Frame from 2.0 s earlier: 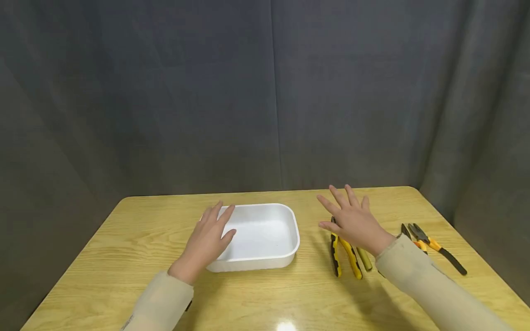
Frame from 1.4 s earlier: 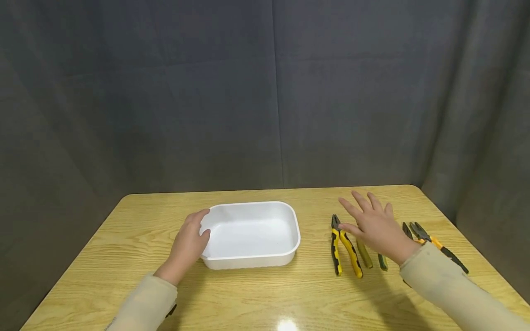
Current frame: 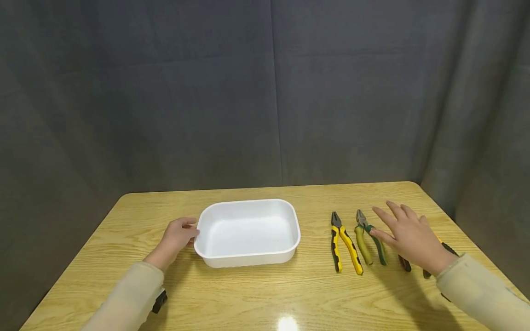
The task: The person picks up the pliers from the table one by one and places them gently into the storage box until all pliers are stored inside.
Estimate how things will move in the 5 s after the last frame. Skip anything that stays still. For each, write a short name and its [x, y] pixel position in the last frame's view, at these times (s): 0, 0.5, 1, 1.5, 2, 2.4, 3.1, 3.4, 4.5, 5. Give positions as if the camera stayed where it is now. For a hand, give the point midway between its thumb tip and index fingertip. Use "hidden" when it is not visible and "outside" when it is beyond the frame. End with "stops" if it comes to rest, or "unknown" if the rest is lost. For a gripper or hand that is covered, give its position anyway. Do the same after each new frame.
right hand: [367, 218] [376, 219] [390, 220] [404, 224] [415, 225] [416, 228] [415, 233] [413, 235] unknown

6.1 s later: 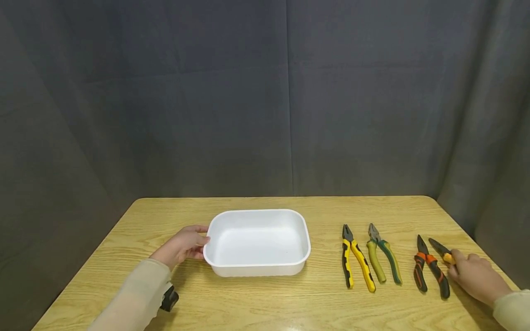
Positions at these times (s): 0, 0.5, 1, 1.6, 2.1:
pliers with yellow-orange and black handles: [449, 257] [452, 253] [439, 242] [416, 236] [392, 231]
right hand: [442, 256] [441, 247] [425, 238] [402, 234] [380, 231]

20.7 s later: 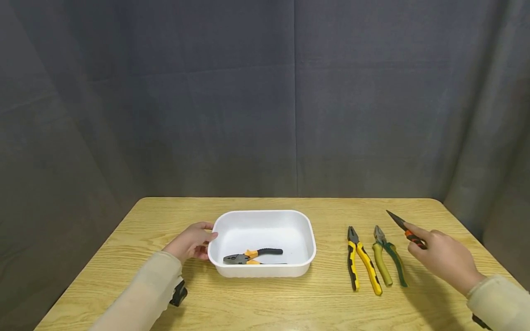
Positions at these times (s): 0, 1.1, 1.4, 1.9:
long-nose pliers with red and black handles: [412, 236] [392, 226] [387, 225] hidden
right hand: [401, 230] [381, 222] [376, 222] unknown

